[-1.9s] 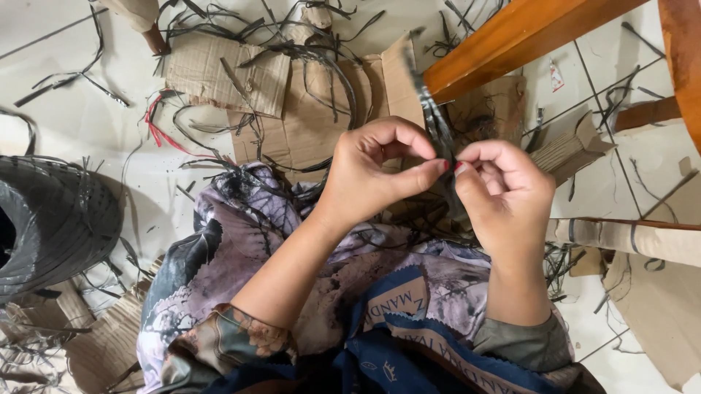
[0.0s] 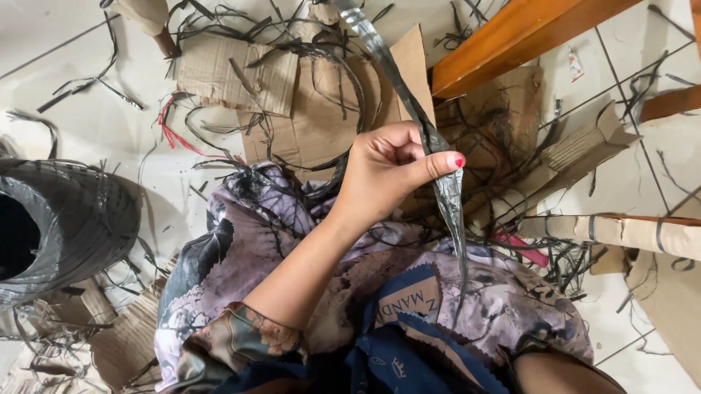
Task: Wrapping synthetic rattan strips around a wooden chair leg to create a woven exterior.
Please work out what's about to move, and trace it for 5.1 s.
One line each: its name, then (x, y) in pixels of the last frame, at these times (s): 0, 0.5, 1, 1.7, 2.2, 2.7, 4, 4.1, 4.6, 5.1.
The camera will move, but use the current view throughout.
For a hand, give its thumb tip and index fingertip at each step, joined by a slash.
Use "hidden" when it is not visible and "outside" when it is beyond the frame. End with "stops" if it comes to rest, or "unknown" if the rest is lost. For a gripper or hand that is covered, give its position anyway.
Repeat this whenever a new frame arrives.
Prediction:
black plastic strip: (434, 142) (421, 133) (404, 127) (385, 151) (409, 219) (410, 230) (439, 183) (440, 179) (439, 165) (432, 164)
left hand: (454, 159)/(437, 164) (440, 156)/(428, 164) (412, 107)/(411, 121) (373, 92)/(374, 85) (417, 123)/(411, 119) (443, 161)/(444, 150) (439, 196)/(446, 139) (437, 194)/(441, 149) (432, 177)/(436, 134) (432, 178)/(439, 112)

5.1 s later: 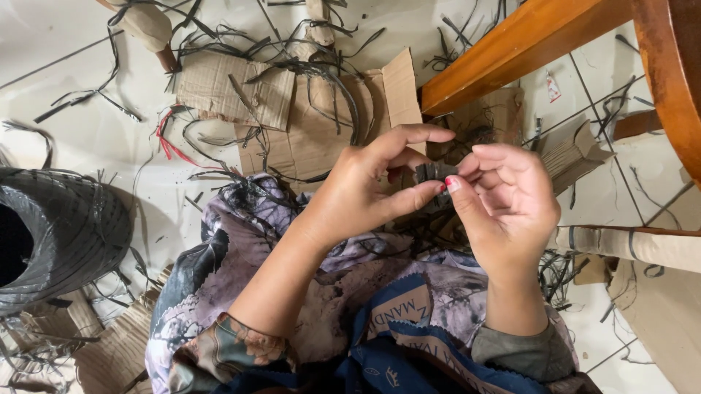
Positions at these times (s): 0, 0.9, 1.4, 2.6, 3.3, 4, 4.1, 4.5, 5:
black plastic strip: (435, 177) (449, 191) (453, 179) (411, 157) (422, 160) (397, 140) (386, 146) (344, 124) (381, 185)
left hand: (435, 190)/(442, 130) (434, 192)/(434, 180) (439, 192)/(442, 178) (336, 92)/(356, 96) (375, 172)/(385, 183) (342, 97)/(359, 110) (316, 86)/(327, 95) (242, 81)/(239, 66) (384, 129)/(399, 154)
right hand: (453, 185)/(482, 150) (453, 190)/(466, 173) (454, 189)/(470, 167) (436, 179)/(441, 162) (444, 159)/(444, 170) (422, 178)/(433, 171) (408, 187)/(420, 182) (423, 178)/(436, 195) (468, 197)/(480, 193)

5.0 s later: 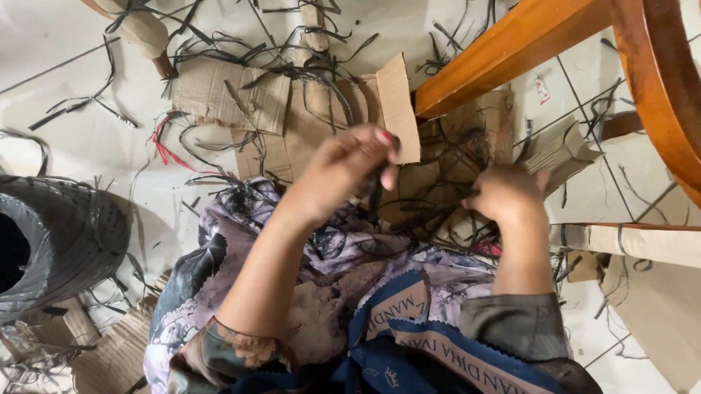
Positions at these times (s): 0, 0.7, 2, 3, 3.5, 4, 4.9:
black plastic strip: (378, 186) (401, 170) (428, 176) (424, 185) (422, 191) (407, 188) (439, 153)
left hand: (380, 132)/(396, 156) (369, 130)/(420, 104) (428, 170)/(430, 139) (424, 174)/(421, 171) (419, 175)/(416, 175) (386, 127)/(393, 128) (387, 157)/(395, 163)
right hand: (464, 198)/(476, 193) (398, 189)/(408, 171) (438, 168)/(446, 155) (421, 177)/(433, 165) (424, 173)/(430, 177) (453, 201)/(455, 205) (527, 141)/(513, 144)

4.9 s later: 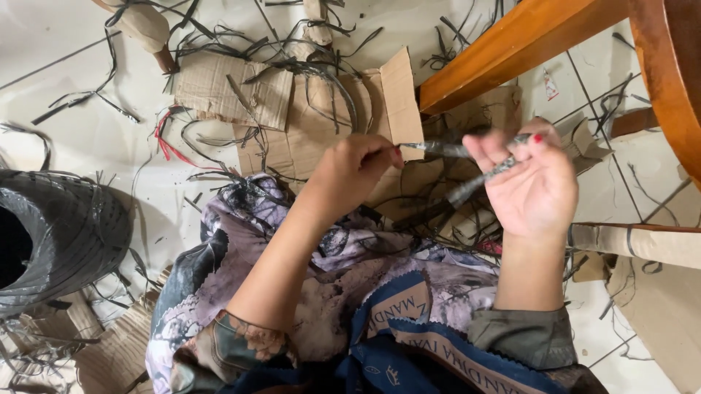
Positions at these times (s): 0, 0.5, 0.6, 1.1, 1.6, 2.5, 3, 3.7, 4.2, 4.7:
black plastic strip: (444, 150) (391, 167) (393, 172) (383, 142) (411, 133) (394, 196) hidden hidden hidden hidden
black plastic strip: hidden hidden hidden hidden hidden hidden (364, 195) (389, 161) (397, 166) (410, 164)
left hand: (391, 154)/(399, 160) (336, 93)/(343, 101) (336, 95)/(338, 101) (322, 94)/(318, 97) (369, 109)/(377, 124) (355, 188)/(360, 187) (341, 180)/(331, 181) (388, 150)/(388, 113) (402, 151)/(394, 107) (402, 148)/(396, 110)
right hand: (534, 139)/(519, 142) (425, 197)/(425, 173) (435, 191)/(438, 185) (460, 165)/(474, 169) (390, 211)/(384, 195) (414, 219)/(416, 187) (386, 223)/(389, 207) (378, 178)/(386, 174) (401, 164)/(410, 156) (426, 149)/(429, 142)

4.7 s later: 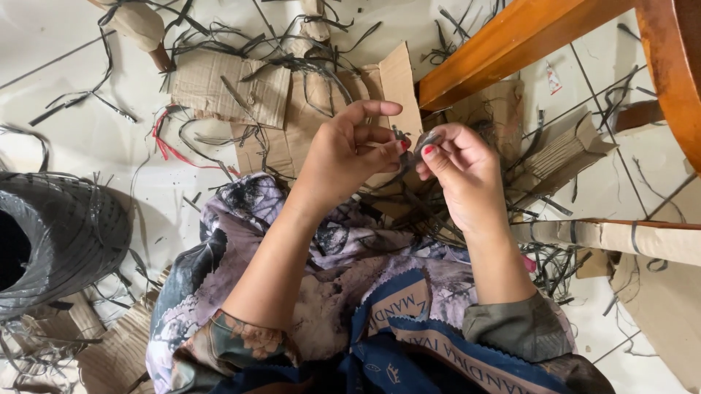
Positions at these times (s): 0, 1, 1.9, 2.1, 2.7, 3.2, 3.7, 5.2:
black plastic strip: (407, 162) (427, 144) (472, 134) (438, 152) (465, 168) (455, 176) (431, 204) (438, 167)
left hand: (398, 146)/(393, 107) (388, 159)/(392, 167) (397, 224)/(382, 226) (405, 166)/(420, 170) (473, 190)/(450, 183) (426, 144)/(422, 133) (408, 130)/(385, 89) (432, 161)/(435, 150)
right hand: (423, 146)/(426, 140) (473, 121)/(463, 149) (473, 114)/(455, 147) (445, 146)/(433, 138) (467, 153)/(455, 148) (440, 161)/(433, 166) (424, 214)/(411, 203) (461, 168)/(467, 147)

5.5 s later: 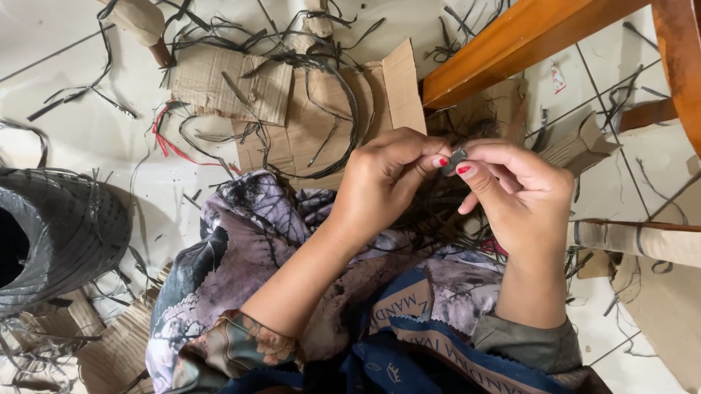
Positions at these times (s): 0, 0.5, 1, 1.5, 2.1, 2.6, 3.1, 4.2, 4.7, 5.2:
black plastic strip: (452, 163) (449, 164) (458, 168) (454, 174) (448, 147) (453, 148) (452, 149) (446, 168) (459, 153) (456, 156)
left hand: (439, 162)/(444, 151) (437, 160)/(441, 151) (449, 164)/(449, 158) (446, 160)/(450, 158) (437, 153)/(437, 141) (439, 156)/(440, 147) (443, 155)/(442, 146) (436, 147)/(439, 146) (449, 166)/(447, 155) (452, 168)/(448, 147)
right hand: (464, 166)/(469, 155) (464, 169)/(468, 158) (466, 151)/(468, 149) (461, 152)/(462, 148) (456, 149)/(454, 144) (466, 152)/(460, 150) (469, 151)/(460, 147) (456, 161)/(453, 163) (469, 152)/(467, 148) (465, 153)/(465, 147)

